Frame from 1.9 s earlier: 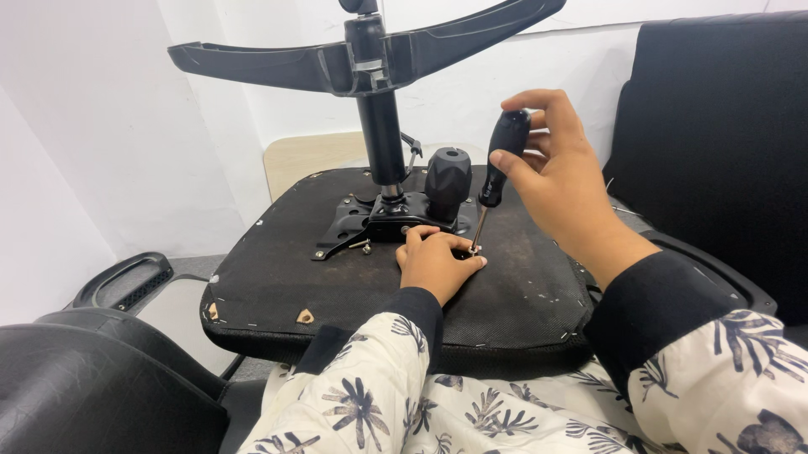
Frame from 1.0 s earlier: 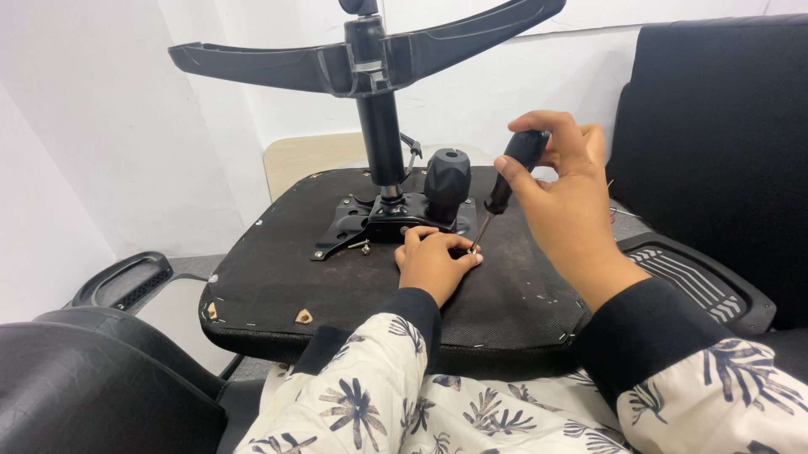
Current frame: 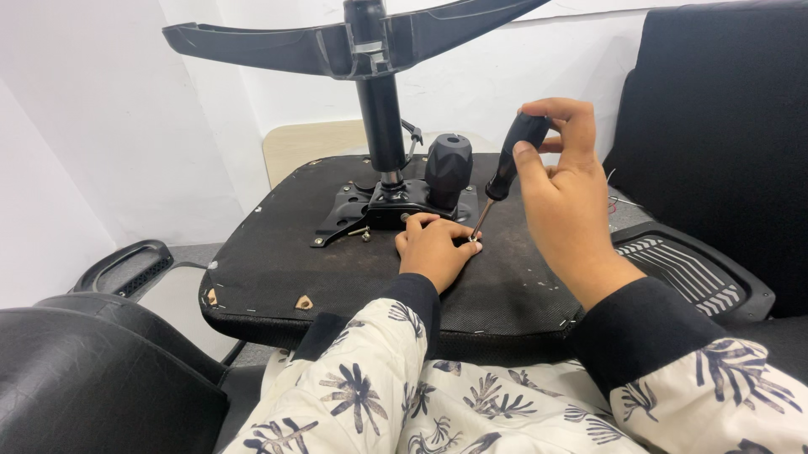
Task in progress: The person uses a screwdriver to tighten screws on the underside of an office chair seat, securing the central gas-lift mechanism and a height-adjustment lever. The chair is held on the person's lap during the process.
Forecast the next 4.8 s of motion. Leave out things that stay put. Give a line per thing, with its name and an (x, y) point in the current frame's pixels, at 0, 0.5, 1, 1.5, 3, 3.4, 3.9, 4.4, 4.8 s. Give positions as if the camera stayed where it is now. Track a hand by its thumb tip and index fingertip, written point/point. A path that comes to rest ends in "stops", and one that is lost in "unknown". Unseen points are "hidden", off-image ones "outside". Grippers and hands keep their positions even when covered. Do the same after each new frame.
black-handled screwdriver: (505, 174) (517, 171) (514, 180) (510, 172) (505, 167) (504, 167) (583, 115) (521, 220) (512, 228)
right hand: (514, 148)/(532, 111) (536, 146)/(553, 94) (502, 156)/(528, 119) (524, 155)/(538, 103) (519, 146)/(517, 103) (505, 148)/(512, 103) (602, 116)/(646, 87) (513, 231)/(531, 212) (510, 250)/(520, 217)

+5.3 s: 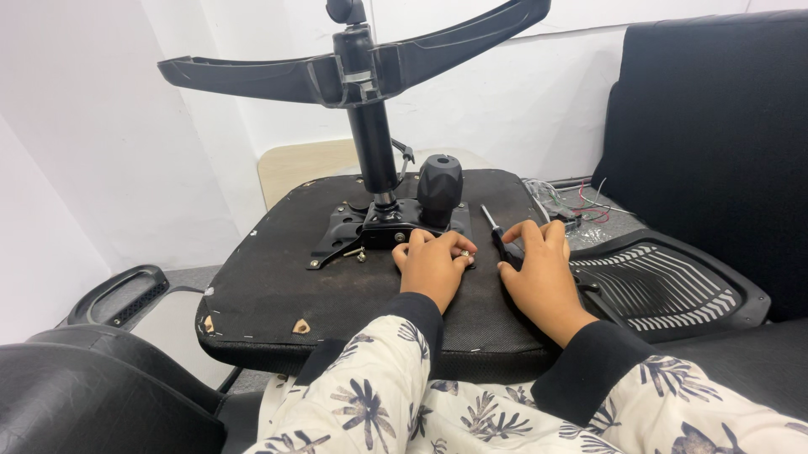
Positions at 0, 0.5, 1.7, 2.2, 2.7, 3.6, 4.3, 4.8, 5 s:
black-handled screwdriver: (504, 245) (503, 244) (504, 242) (503, 242) (505, 243) (492, 213) (245, 325) (217, 364) (227, 325)
black office chair seat with gas-lift base: (389, 262) (389, 262) (389, 262) (389, 262) (389, 262) (389, 262) (407, 270) (404, 264) (406, 260)
metal screw: (468, 257) (466, 227) (360, 281) (371, 255) (363, 254) hidden hidden hidden hidden
left hand: (470, 260)/(471, 257) (479, 220)/(460, 241) (346, 292)/(334, 291) (375, 258)/(364, 264) (348, 282)/(334, 290) (404, 201)/(413, 221) (274, 308)/(266, 344) (266, 340)/(254, 362) (272, 304)/(255, 324)
right hand: (501, 267)/(510, 238) (501, 267)/(510, 238) (517, 268)/(518, 240) (516, 270)/(515, 243) (523, 267)/(523, 247) (496, 240)/(493, 239) (545, 213)/(565, 222) (529, 207)/(524, 227) (534, 214)/(529, 234)

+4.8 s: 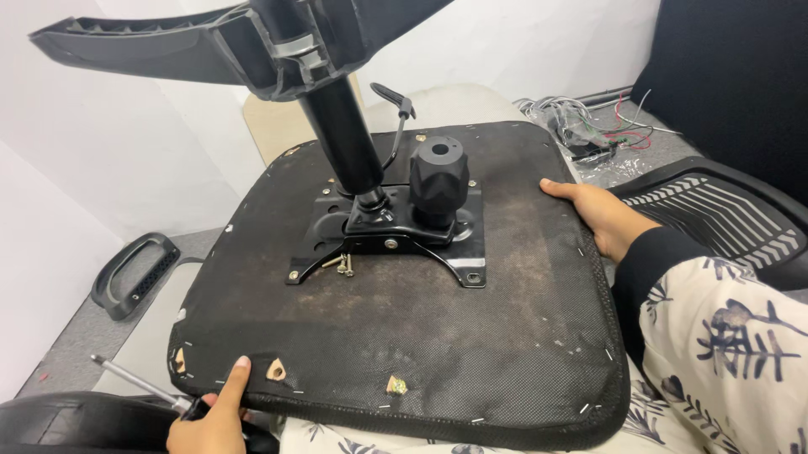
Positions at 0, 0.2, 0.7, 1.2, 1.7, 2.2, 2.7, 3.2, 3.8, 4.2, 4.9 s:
black-handled screwdriver: (187, 406) (186, 371) (194, 246) (237, 302) (230, 319) (218, 281) (225, 275) (225, 274) (225, 292) (211, 285) (245, 218)
black office chair seat with gas-lift base: (394, 259) (395, 256) (407, 251) (409, 251) (411, 249) (409, 251) (407, 247) (411, 246) (410, 243) (402, 258) (395, 272)
left hand: (241, 368)/(233, 393) (238, 335)/(222, 359) (238, 240)/(216, 246) (279, 294)/(253, 319) (276, 301)/(259, 322) (264, 272)/(249, 292) (262, 265)/(214, 280) (263, 265)/(215, 280) (257, 275)/(206, 306) (250, 271)/(204, 293) (269, 211)/(241, 222)
right hand: (545, 184)/(538, 203) (552, 192)/(544, 212) (566, 268)/(574, 284) (583, 170)/(595, 183) (580, 202)/(585, 222) (583, 238)/(601, 252) (503, 122)/(515, 78) (583, 134)/(611, 129) (560, 183)/(578, 196) (567, 237)/(582, 243) (535, 194)/(531, 178)

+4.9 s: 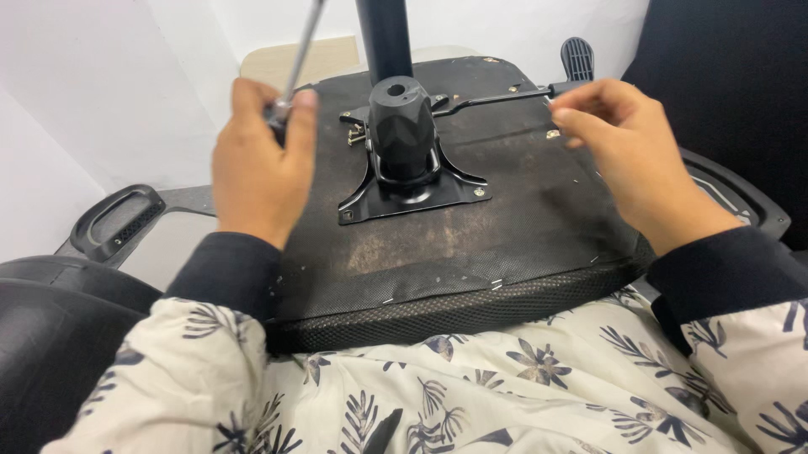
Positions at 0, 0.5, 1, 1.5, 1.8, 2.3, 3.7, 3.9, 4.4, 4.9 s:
black-handled screwdriver: (280, 111) (479, 141) (532, 152) (523, 82) (518, 80) (511, 86) (515, 80) (516, 85) (500, 80) (504, 89)
left hand: (305, 104)/(275, 118) (489, 122)/(493, 110) (463, 149)/(461, 133) (453, 181)/(463, 147) (476, 192)/(477, 172) (473, 199)/(479, 175) (469, 187)/(480, 170) (469, 191)/(479, 172) (480, 187)/(480, 162) (481, 174)/(487, 173)
right hand: (556, 115)/(552, 105) (520, 136)/(502, 137) (542, 189)/(547, 162) (517, 40)/outside (505, 44)/outside (494, 46)/outside (509, 40)/outside (507, 47)/outside (502, 47)/outside (479, 41)/outside

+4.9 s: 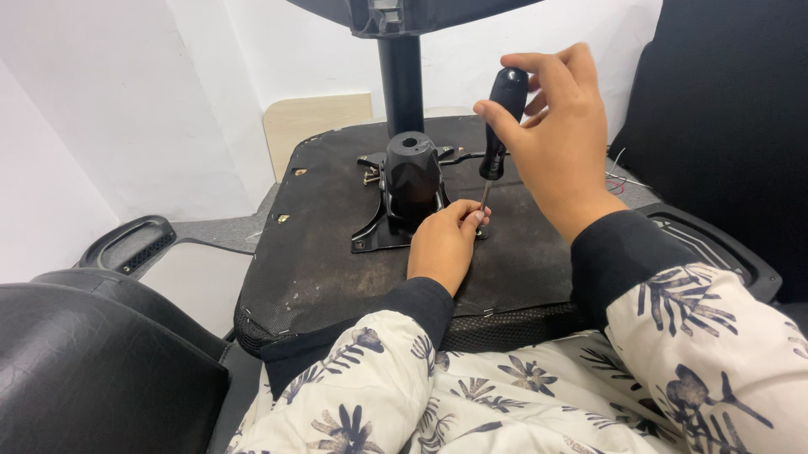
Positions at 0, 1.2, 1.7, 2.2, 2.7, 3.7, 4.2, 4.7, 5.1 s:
left hand: (478, 213)/(483, 213) (485, 217)/(488, 208) (482, 216)/(484, 210) (483, 215)/(478, 214) (485, 219)/(483, 216) (531, 243)/(476, 199) (480, 211)/(490, 200) stops
right hand: (476, 107)/(505, 62) (490, 76)/(508, 104) (469, 99)/(493, 91) (498, 91)/(536, 40) (482, 96)/(504, 68) (478, 102)/(501, 67) (487, 94)/(512, 66) (486, 103)/(514, 71) (506, 116)/(515, 71)

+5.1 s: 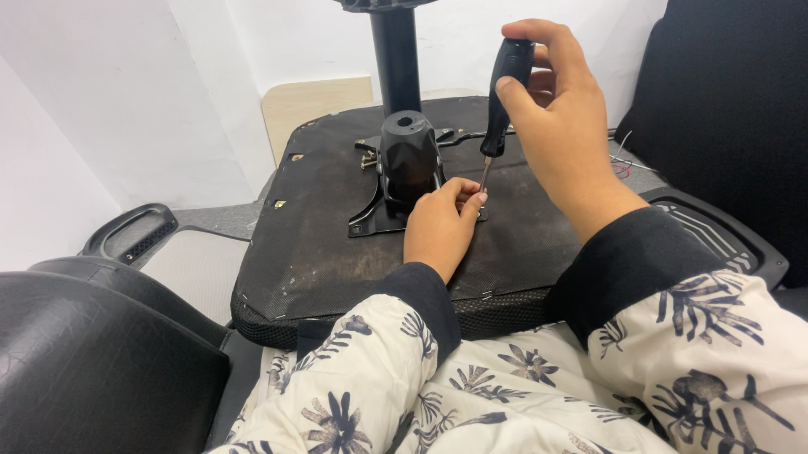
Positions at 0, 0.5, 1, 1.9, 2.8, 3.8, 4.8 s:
left hand: (480, 195)/(478, 194) (486, 197)/(475, 201) (484, 205)/(484, 197) (476, 219)/(464, 206) (477, 221)/(470, 210) stops
right hand: (504, 92)/(514, 43) (497, 81)/(522, 41) (492, 87)/(515, 42) (495, 100)/(527, 33) (492, 102)/(535, 32) (531, 93)/(530, 33) (541, 76)/(535, 40)

